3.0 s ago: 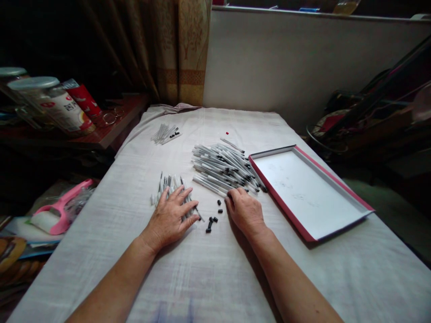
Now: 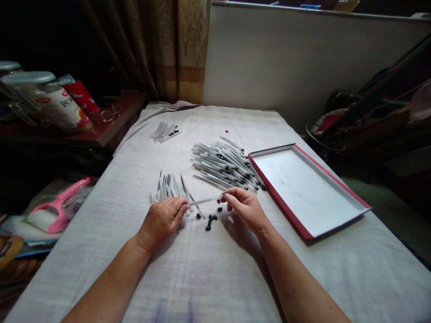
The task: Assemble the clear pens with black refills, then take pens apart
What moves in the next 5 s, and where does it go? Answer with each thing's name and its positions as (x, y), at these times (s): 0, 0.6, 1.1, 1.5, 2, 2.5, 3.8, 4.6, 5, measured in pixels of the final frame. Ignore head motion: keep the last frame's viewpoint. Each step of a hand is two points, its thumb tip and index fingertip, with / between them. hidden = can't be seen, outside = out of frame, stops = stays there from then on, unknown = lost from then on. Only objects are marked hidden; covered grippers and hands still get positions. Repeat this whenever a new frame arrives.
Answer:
clear pen barrel: (203, 200) (192, 199) (190, 199) (190, 200) (193, 204) (193, 206) (171, 179) (195, 210) (184, 217)
black ink refill: hidden hidden hidden hidden (207, 204) (206, 205) (198, 194) stops
small black pen cap: (223, 196) (225, 192) (215, 209) (214, 208) hidden hidden hidden hidden hidden
left hand: (188, 207)/(186, 208) (179, 202)/(177, 214) (177, 200)/(173, 212) (176, 200)/(173, 212) (179, 205)/(173, 215) (179, 205)/(174, 216) (162, 190)/(163, 192) (189, 214)/(184, 221) (180, 212)/(163, 233)
right hand: (222, 195)/(222, 198) (227, 196)/(224, 193) (215, 209)/(213, 208) (223, 204)/(213, 201) (217, 205)/(210, 205) (216, 202)/(213, 208) (218, 208)/(215, 211) (209, 207)/(210, 208) (206, 219)/(201, 218)

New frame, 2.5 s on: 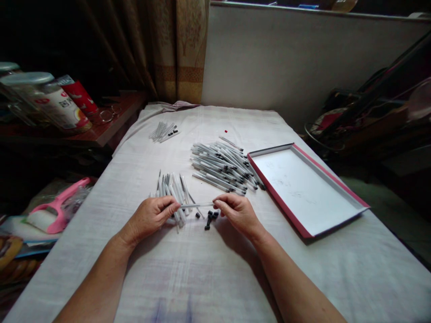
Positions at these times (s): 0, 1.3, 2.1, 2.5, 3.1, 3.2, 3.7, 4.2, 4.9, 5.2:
clear pen barrel: (193, 205) (170, 180) (193, 210) (182, 217) (199, 207) (198, 207) (188, 209) (196, 212) (207, 198) (201, 205)
black ink refill: (205, 205) (197, 193) stops
left hand: (178, 205)/(173, 216) (161, 190)/(162, 192) (188, 214)/(183, 221) (179, 212)/(162, 232) (183, 212)/(182, 216) (182, 212)/(181, 214) (176, 203)/(161, 219) (182, 210)/(180, 212) (155, 186)/(155, 187) (153, 189)/(153, 189)
right hand: (215, 202)/(212, 207) (217, 208)/(214, 210) (208, 206)/(209, 208) (205, 218)/(199, 218) (220, 192)/(216, 217) (217, 194)/(218, 220) (208, 211)/(211, 218) (208, 211)/(210, 230) (214, 204)/(212, 197) (202, 213)/(204, 208)

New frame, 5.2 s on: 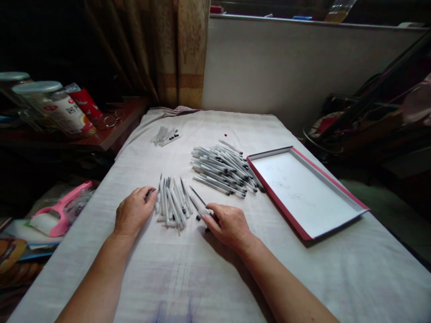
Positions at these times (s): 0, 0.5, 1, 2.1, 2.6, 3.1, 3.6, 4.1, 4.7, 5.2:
clear pen barrel: (211, 186) (211, 186) (211, 187) (198, 201) stops
left hand: (154, 192)/(154, 192) (162, 192)/(162, 194) (155, 191)/(154, 192) (179, 205)/(180, 198) (181, 206)/(181, 203) stops
right hand: (203, 215)/(205, 210) (228, 197)/(226, 194) (227, 196)/(228, 195) (223, 194)/(223, 208) (222, 195)/(223, 205) (221, 200)/(220, 199) (222, 197)/(222, 205) (221, 196)/(220, 204) (221, 196)/(220, 205) (221, 197)/(219, 201)

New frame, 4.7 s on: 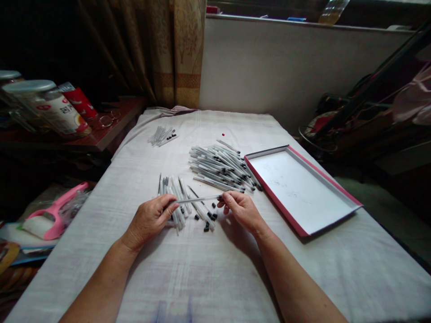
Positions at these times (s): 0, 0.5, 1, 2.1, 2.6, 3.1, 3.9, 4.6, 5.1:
clear pen barrel: (197, 199) (197, 199) (197, 201) (197, 201) (192, 198) (194, 202) (159, 174) (191, 194) (194, 198)
black ink refill: hidden hidden hidden hidden hidden hidden (215, 185) (197, 192) (197, 192)
small black pen cap: (220, 197) (220, 195) (219, 199) (220, 200) (214, 209) (214, 210) (214, 210) hidden hidden
left hand: (177, 205)/(176, 203) (176, 205)/(176, 202) (176, 205)/(176, 203) (177, 205)/(177, 204) (174, 203)/(173, 202) (175, 205)/(175, 202) (141, 186)/(140, 183) (171, 199)/(173, 195) (174, 203)/(177, 198)
right hand: (219, 195)/(219, 204) (219, 196)/(217, 200) (217, 200)/(216, 198) (219, 200)/(218, 199) (213, 211)/(211, 211) (218, 202)/(215, 201) (234, 186)/(234, 187) (213, 213)/(208, 215) (217, 198)/(215, 203)

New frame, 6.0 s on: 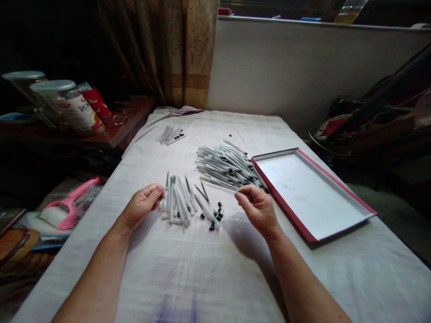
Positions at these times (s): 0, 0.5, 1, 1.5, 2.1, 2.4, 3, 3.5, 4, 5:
clear pen barrel: (221, 188) (205, 203) (207, 206) stops
clear pen barrel: hidden (221, 185) (221, 185) (223, 185) (205, 198) (207, 199) (205, 198) (206, 198) (206, 198) (196, 194)
left hand: (164, 188)/(162, 199) (160, 190)/(161, 186) (159, 188)/(161, 187) (160, 186)/(161, 182) (188, 203)/(188, 197) (189, 204)/(188, 199) (186, 202)/(186, 203) (187, 202)/(186, 203) (186, 202)/(186, 203) (180, 199)/(179, 204)
right hand: (234, 195)/(232, 198) (212, 206)/(208, 203) (246, 192)/(244, 188) (240, 191)/(239, 191) (228, 193)/(227, 203) (230, 193)/(230, 205) (229, 198)/(226, 194) stops

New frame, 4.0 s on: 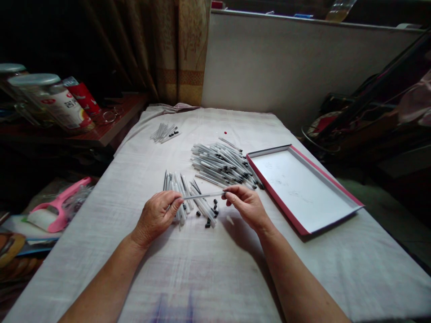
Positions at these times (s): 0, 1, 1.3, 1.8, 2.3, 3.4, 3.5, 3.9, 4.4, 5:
clear pen barrel: (202, 196) (192, 192) (193, 190) (196, 194) (167, 173) (199, 212) (204, 216) (215, 184) (199, 198) (202, 199)
black ink refill: hidden hidden hidden hidden (220, 179) (202, 188) stops
small black pen cap: (224, 195) (223, 194) (215, 201) (216, 201) (216, 201) (216, 201) (216, 201) (216, 201) hidden hidden
left hand: (181, 200)/(182, 201) (175, 197)/(174, 203) (174, 196)/(173, 199) (175, 198)/(176, 199) (149, 183)/(148, 182) (194, 215)/(190, 212) (196, 217)/(190, 219) (158, 185)/(155, 200) (160, 186)/(161, 181) (168, 187)/(169, 180)
right hand: (224, 193)/(223, 193) (224, 194)/(221, 193) (216, 200)/(211, 199) (221, 195)/(217, 192) (240, 183)/(241, 184) (213, 215)/(212, 225) (215, 216)/(215, 226) (221, 198)/(218, 198) (204, 203)/(201, 195) (230, 192)/(230, 190)

